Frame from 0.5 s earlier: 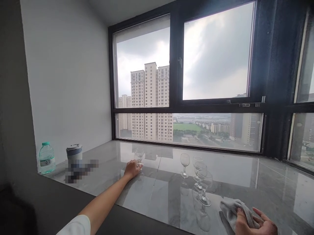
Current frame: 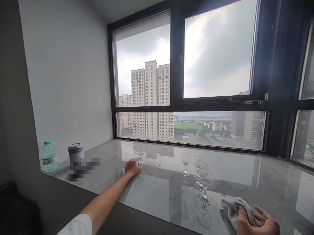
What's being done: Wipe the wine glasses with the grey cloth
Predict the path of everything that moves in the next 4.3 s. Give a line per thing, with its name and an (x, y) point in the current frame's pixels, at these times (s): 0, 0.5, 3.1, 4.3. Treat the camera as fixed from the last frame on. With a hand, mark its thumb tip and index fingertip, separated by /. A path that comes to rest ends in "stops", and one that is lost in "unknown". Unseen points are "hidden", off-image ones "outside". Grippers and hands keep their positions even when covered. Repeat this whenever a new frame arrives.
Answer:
clear wine glass: (186, 161) (186, 161) (186, 161) (177, 159)
clear wine glass: (207, 184) (207, 184) (132, 165) (132, 164)
left hand: (140, 163)/(138, 163) (153, 186)/(153, 188) (133, 187)/(135, 188) (184, 177)/(180, 171)

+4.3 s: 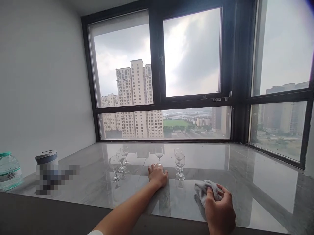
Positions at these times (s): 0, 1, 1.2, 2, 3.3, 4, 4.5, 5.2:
clear wine glass: (159, 155) (134, 156) stops
clear wine glass: (179, 160) (179, 160) (179, 160) (179, 160) (179, 160) (133, 171) (128, 170) (173, 175)
clear wine glass: (181, 164) (181, 164) (181, 164) (164, 163) (130, 161) stops
left hand: (167, 171)/(163, 166) (143, 168)/(136, 165) (143, 167)/(140, 163) (170, 182)/(169, 176) (179, 178)/(181, 167) (133, 197)/(139, 185) (128, 186)/(129, 187) (162, 177)/(164, 177)

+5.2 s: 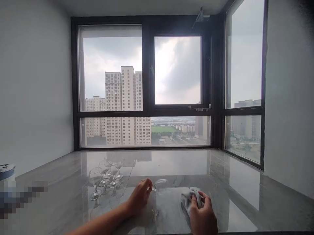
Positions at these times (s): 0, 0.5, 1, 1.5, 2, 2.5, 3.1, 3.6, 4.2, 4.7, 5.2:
grey cloth: (191, 199) (191, 197) (188, 193) (189, 194) (198, 194) (202, 193) (201, 193) (192, 197) (192, 197) (190, 196) (192, 210)
clear wine glass: (160, 186) (174, 173) (176, 178) (177, 183) (179, 187) (180, 184) (180, 184) (178, 190) (179, 190) (179, 190) (180, 197)
left hand: (148, 189)/(151, 189) (166, 183)/(167, 182) (167, 188)/(170, 185) (167, 191)/(171, 187) (168, 189)/(173, 187) (168, 185)/(171, 184) (169, 186)/(173, 186) (166, 186)/(173, 186) (169, 185)/(175, 186) (168, 183)/(173, 185) (170, 188)/(176, 190)
right hand: (195, 194)/(197, 193) (196, 192)/(201, 192) (189, 186)/(199, 186) (189, 188)/(201, 186) (201, 191)/(209, 189) (202, 192)/(213, 193) (202, 192)/(214, 191) (191, 193)/(197, 185) (194, 186)/(208, 187) (191, 189)/(202, 191) (188, 194)/(201, 193)

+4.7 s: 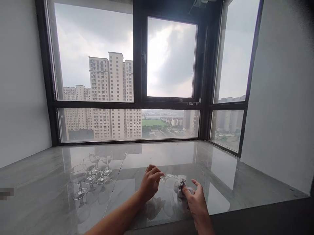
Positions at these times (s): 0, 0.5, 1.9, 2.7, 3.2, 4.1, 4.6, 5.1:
grey cloth: (181, 186) (183, 198) (188, 183) stops
clear wine glass: (171, 181) (172, 188) (154, 164) (160, 160) stops
clear wine glass: (102, 169) (102, 169) (102, 169) (102, 169) (119, 161) (119, 162) (160, 176) (160, 180)
left hand: (160, 176)/(165, 177) (162, 180)/(168, 181) (154, 174)/(152, 176) (155, 181)/(160, 176) (125, 162)/(120, 156) (117, 171)/(115, 165) (155, 181)/(162, 170) (153, 179)/(159, 178)

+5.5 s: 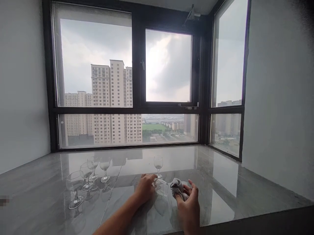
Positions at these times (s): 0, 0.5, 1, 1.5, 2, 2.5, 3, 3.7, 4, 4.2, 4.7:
grey cloth: (178, 189) (176, 189) (176, 189) (181, 186) (185, 186) (186, 187) (184, 187) (177, 196) (179, 194) (180, 198) (182, 189)
clear wine glass: (161, 187) (165, 186) (165, 185) (165, 180) (165, 181) (166, 181) (167, 182) (166, 191) (168, 190) (169, 192) (168, 184)
left hand: (154, 186)/(158, 177) (157, 186)/(161, 173) (158, 186)/(161, 176) (158, 182)/(160, 175) (158, 182)/(160, 176) (158, 183)/(161, 176) (159, 184)/(162, 177) (157, 187)/(164, 183) (159, 190)/(164, 188) (160, 189)/(165, 187) (162, 188)/(162, 188)
right hand: (177, 187)/(188, 181) (177, 192)/(182, 181) (177, 192)/(183, 179) (184, 187)/(195, 178) (188, 188)/(201, 179) (190, 190)/(201, 180) (186, 192)/(194, 178) (176, 193)/(180, 181) (177, 187)/(186, 181) (179, 188)/(189, 186) (182, 187)/(189, 183)

